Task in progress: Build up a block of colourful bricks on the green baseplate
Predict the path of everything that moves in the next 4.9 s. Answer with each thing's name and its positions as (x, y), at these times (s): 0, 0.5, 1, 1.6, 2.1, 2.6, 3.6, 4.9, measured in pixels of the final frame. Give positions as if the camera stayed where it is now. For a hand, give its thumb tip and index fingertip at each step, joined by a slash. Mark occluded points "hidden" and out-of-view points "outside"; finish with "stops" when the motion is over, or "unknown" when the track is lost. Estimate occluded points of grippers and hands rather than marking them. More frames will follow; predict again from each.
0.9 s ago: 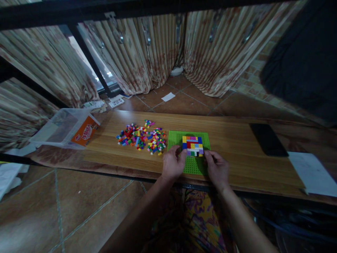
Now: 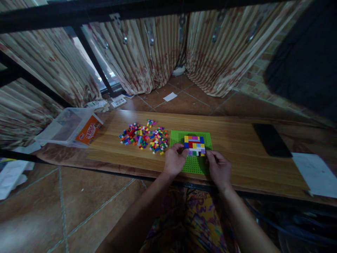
indigo brick: hidden hidden hidden hidden hidden (167, 150) hidden (187, 150)
left hand: (187, 150)/(186, 149) (186, 150)/(185, 148) (185, 151)/(186, 151) (152, 155)/(154, 154) (157, 152)/(157, 151) (166, 153)/(168, 151) (190, 153)/(192, 152) (194, 165)/(194, 150)

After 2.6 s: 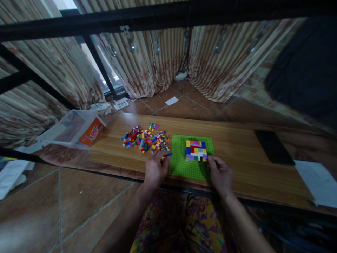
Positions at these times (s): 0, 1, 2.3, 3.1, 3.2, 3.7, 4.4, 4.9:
indigo brick: (169, 154) hidden (188, 155) stops
left hand: (168, 157)/(169, 155) (192, 157)/(194, 156) (195, 170)/(196, 155) (162, 165)/(163, 160) (160, 163)/(161, 159) (152, 154)/(153, 151) (152, 141)/(154, 140) (190, 161)/(192, 161)

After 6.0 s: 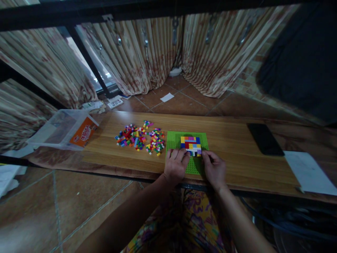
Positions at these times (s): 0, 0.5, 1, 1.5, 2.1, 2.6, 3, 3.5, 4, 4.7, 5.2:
left hand: (187, 159)/(190, 156) (188, 156)/(189, 156) (181, 157)/(189, 154) (151, 165)/(155, 160) (135, 154)/(135, 150) (137, 148)/(138, 145) (137, 147)/(141, 146) (135, 139)/(136, 133) (137, 143)/(139, 138) (156, 144)/(157, 143) (192, 159)/(189, 167)

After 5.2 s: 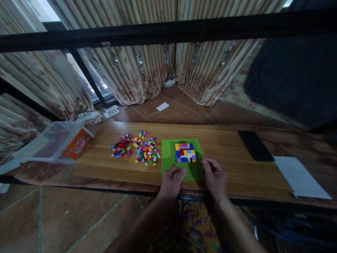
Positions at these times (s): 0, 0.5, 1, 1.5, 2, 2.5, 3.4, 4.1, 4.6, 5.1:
left hand: (187, 168)/(185, 176) (198, 169)/(194, 179) (191, 172)/(191, 164) (193, 176)/(196, 160) (190, 182)/(195, 160) (142, 182)/(144, 171) (101, 154)/(100, 150) stops
right hand: (204, 162)/(201, 160) (197, 177)/(194, 172) (196, 163)/(196, 161) (195, 163)/(196, 161) (197, 167)/(196, 164) (206, 177)/(205, 173) (157, 168)/(153, 169) (146, 149)/(145, 149) (146, 149)/(144, 151) (145, 152)/(143, 154)

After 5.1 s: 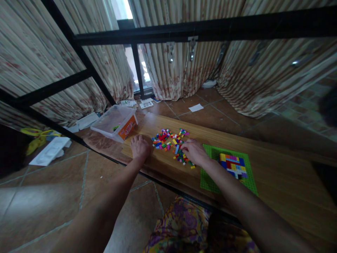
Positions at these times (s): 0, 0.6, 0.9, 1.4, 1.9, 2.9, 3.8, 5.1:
right hand: (183, 150)/(181, 151) (174, 146)/(173, 148) (161, 148)/(163, 145) (163, 149)/(162, 147) (162, 149)/(162, 150) (246, 176)/(241, 174) (243, 174)/(238, 171) (243, 173)/(237, 171)

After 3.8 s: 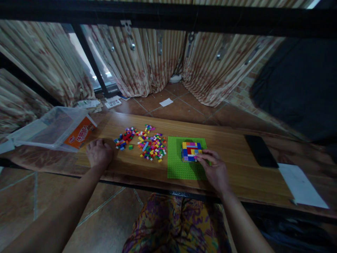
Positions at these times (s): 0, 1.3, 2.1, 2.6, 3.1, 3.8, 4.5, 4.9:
small pink brick: (196, 158) (196, 157) (196, 158) (196, 158) (197, 158) (196, 158) (214, 159) (205, 161)
left hand: (106, 144)/(104, 141) (106, 144)/(103, 141) (106, 144)/(104, 141) (106, 144)/(103, 141) (106, 144)/(103, 142) (106, 144)/(103, 141) (121, 149)/(116, 140) (188, 162)/(193, 151)
right hand: (199, 158)/(196, 156) (199, 157)/(196, 157) (197, 158)/(193, 158) (198, 158)/(193, 160) (199, 159)/(195, 161) (199, 159)/(194, 157) (218, 162)/(216, 159) (208, 164)/(205, 161)

